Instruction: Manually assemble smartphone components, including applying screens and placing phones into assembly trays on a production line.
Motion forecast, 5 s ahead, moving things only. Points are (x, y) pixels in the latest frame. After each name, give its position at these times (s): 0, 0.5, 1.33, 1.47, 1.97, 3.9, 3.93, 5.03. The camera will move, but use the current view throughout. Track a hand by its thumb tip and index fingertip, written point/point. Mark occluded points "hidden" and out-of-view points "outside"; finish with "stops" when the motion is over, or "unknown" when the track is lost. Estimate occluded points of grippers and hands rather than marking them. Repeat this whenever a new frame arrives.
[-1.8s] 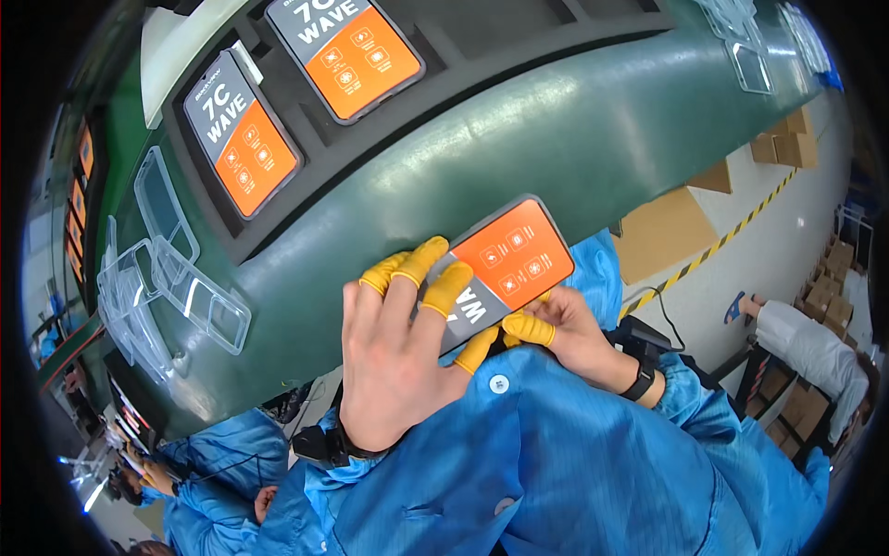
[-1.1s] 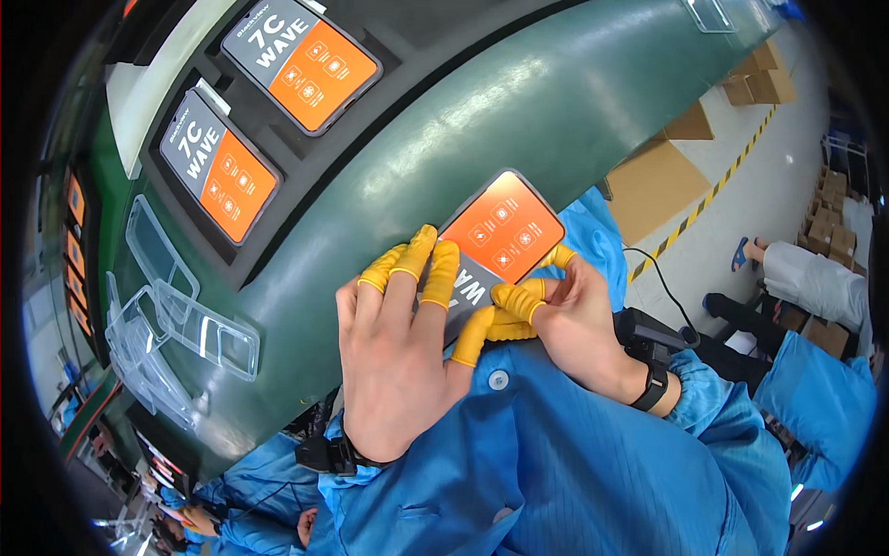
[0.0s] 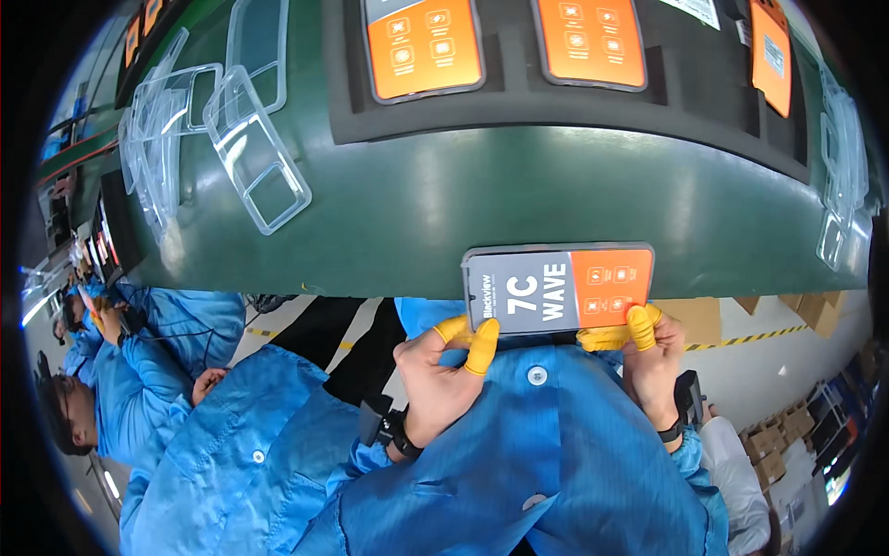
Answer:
orange smartphone with 7C WAVE screen film: (558, 289) (552, 301) (771, 46) (758, 106) (731, 13) (697, 31) stops
left hand: (482, 330)/(477, 315) (483, 339)/(484, 309) (483, 193)/(469, 152) (484, 194)/(471, 155) (494, 199)/(486, 165) (468, 196)/(463, 170) (468, 198)/(463, 173) (567, 274)/(574, 259)
right hand: (633, 313)/(616, 307) (612, 345)/(602, 334) (783, 171)/(809, 146) (757, 228)/(781, 213) (774, 131)/(791, 106) unknown

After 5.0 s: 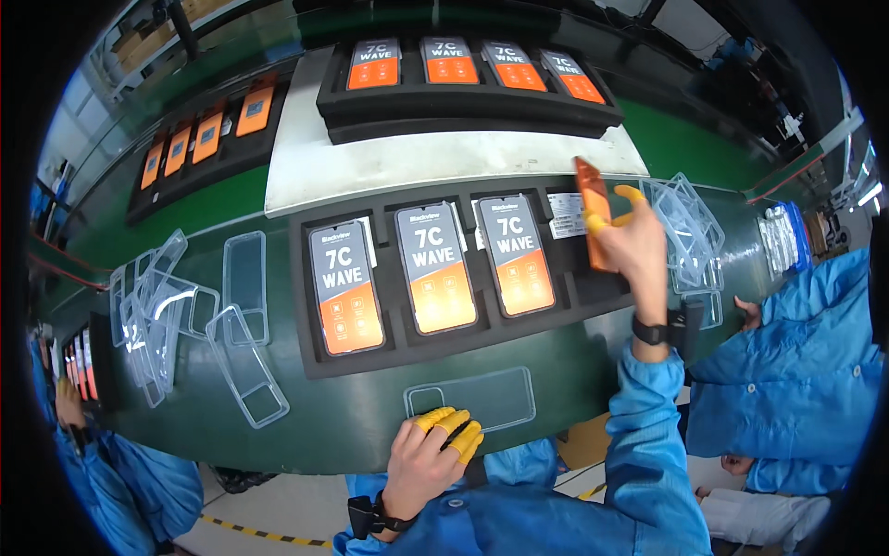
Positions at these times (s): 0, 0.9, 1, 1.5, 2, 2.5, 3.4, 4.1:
orange smartphone with 7C WAVE screen film: (596, 213) (471, 439) (474, 446) (479, 424) (471, 416) (463, 423) (461, 413) (462, 401)
left hand: (468, 443)/(469, 432) (437, 497)/(442, 494) (464, 494)/(481, 486) (460, 469)/(478, 450) (453, 463)/(470, 438) (467, 468)/(471, 448) (477, 477)/(471, 452) (438, 429)/(444, 402)
right hand: (596, 217)/(619, 199) (531, 431)/(470, 406) (523, 436)/(466, 421) (571, 456)/(574, 447) (516, 457)/(506, 437) (511, 465)/(495, 432) (501, 447)/(473, 426) (494, 447)/(472, 419)

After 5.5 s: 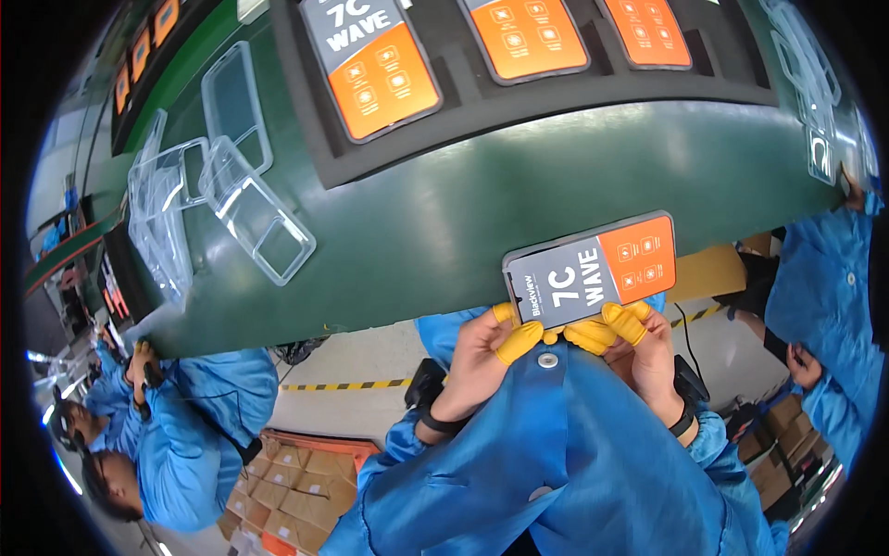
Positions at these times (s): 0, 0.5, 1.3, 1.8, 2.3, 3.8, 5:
orange smartphone with 7C WAVE screen film: (590, 271) (588, 276) (585, 279) (629, 291) (630, 296) (740, 37) (702, 17)
clear phone case: (590, 271) (592, 278) (595, 285) (636, 314) (636, 321) (748, 35) (711, 11)
left hand: (534, 334)/(542, 313) (527, 328)/(532, 311) (518, 331)/(498, 304) (547, 325)/(537, 277) (551, 319)/(548, 275) (450, 238)/(402, 189) (453, 245)/(413, 206)
right hand: (613, 314)/(599, 299) (653, 293)/(636, 282) (650, 288)/(650, 265) (695, 305)/(701, 266) (702, 306)/(703, 265) (771, 102)/(785, 87) (735, 45)/(759, 38)

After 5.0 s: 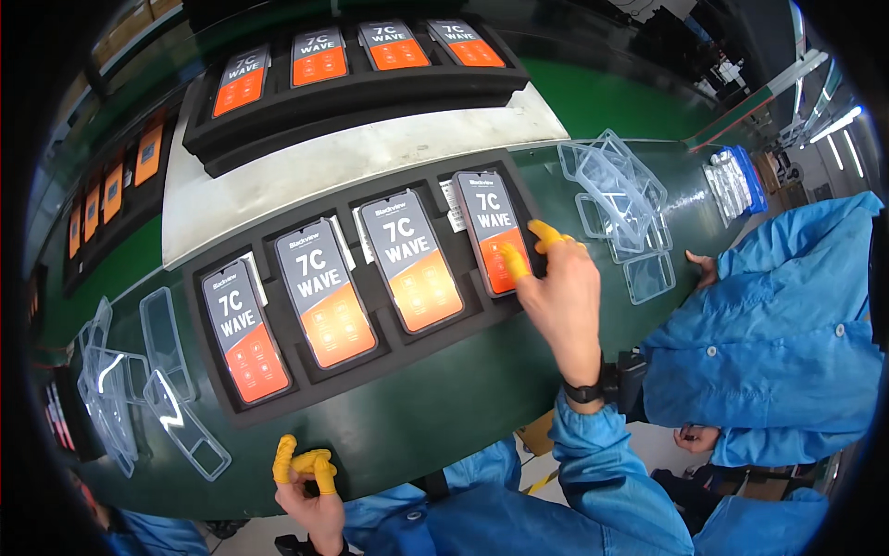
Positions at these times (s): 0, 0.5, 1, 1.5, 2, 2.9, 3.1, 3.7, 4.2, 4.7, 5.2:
orange smartphone with 7C WAVE screen film: (410, 260) (410, 260) (410, 260) (410, 260) (410, 260) (410, 260) (410, 260) (417, 274) (420, 286) (407, 54) (397, 31)
orange smartphone with 7C WAVE screen film: (493, 231) (490, 224) (490, 228) (483, 236) (481, 230) (476, 234) (476, 234) (497, 237) (519, 252) (502, 54) (473, 27)
black foam tray: (367, 281) (367, 281) (367, 281) (367, 281) (367, 281) (367, 281) (367, 281) (371, 291) (359, 299) (355, 69) (358, 44)
left hand: (321, 460)/(289, 436) (323, 460)/(293, 437) (326, 455)/(301, 433) (297, 446)/(279, 425) (264, 434)/(251, 422) (217, 419)/(185, 411) (233, 429)/(218, 415) (210, 369)/(208, 384) (164, 390)/(174, 380) (145, 132)/(162, 140) (195, 95)/(198, 111)
right hand: (515, 254)/(545, 227) (489, 247)/(531, 209) (485, 204)/(517, 181) (498, 213)/(508, 202) (505, 210)/(513, 205) (562, 239)/(564, 227) (542, 269)/(543, 270) (561, 248)/(552, 257) (581, 280)/(574, 289) (564, 83)/(554, 102) (538, 43)/(548, 52)

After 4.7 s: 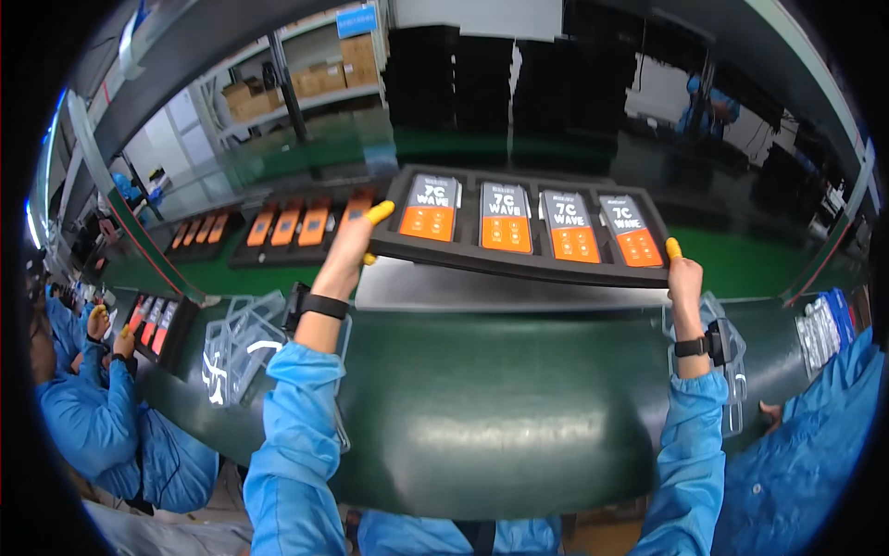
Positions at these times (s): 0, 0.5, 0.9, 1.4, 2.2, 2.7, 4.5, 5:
orange smartphone with 7C WAVE screen film: (569, 227) (565, 203) (554, 204) stops
orange smartphone with 7C WAVE screen film: (629, 232) (615, 207) (605, 210) stops
black foam tray: (536, 228) (540, 207) (532, 207) stops
black foam tray: (303, 229) (303, 229) (314, 230) (299, 235) (300, 244) (304, 259) (532, 385) (532, 385)
clear phone case: hidden hidden hidden hidden hidden hidden (517, 454) (444, 501)
orange smartphone with 7C WAVE screen film: (260, 227) (260, 227) (272, 224) (255, 230) (261, 228) (243, 217) (442, 356) (442, 356)
left hand: (382, 208)/(391, 220) (416, 197)/(412, 208) (326, 239)/(321, 255) (306, 248)/(308, 258) (244, 255)/(255, 248) (214, 252)/(230, 240) (440, 474)/(456, 462) (422, 522)/(445, 514)
right hand: (675, 252)/(667, 267) (660, 216)/(667, 223) (404, 233)/(410, 231) (361, 249)/(371, 258) (322, 261)/(329, 248) (353, 294)/(371, 262) (576, 477)/(554, 456) (525, 454)/(508, 442)

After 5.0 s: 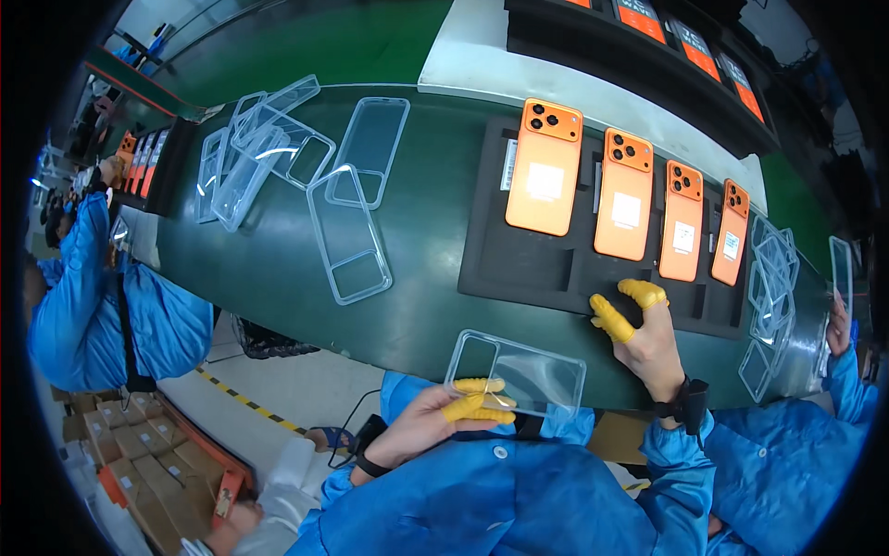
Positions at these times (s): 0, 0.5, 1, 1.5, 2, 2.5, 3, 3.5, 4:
clear phone case: (515, 377) (518, 343) (518, 343) (518, 343) (518, 343) (518, 343) (519, 350) (520, 348) (527, 364)
orange smartphone with 7C WAVE screen film: (545, 168) (542, 163) (554, 159) (513, 374) (522, 356) (520, 349) (521, 348) (521, 347) (522, 364)
left hand: (469, 394)/(494, 383) (490, 409)/(487, 404) (514, 407)/(532, 387) (504, 426)/(506, 406) (506, 415)/(511, 396) (507, 415)/(511, 394) (503, 420)/(511, 402) (457, 369)/(443, 343) (495, 391)/(511, 372)
right hand: (605, 323)/(595, 303) (551, 193)/(579, 182) (573, 200)/(584, 180) (523, 438)/(510, 386) (520, 413)/(519, 368) (523, 400)/(518, 361) (526, 394)/(520, 362) (515, 395)/(516, 365) (524, 440)/(526, 417)

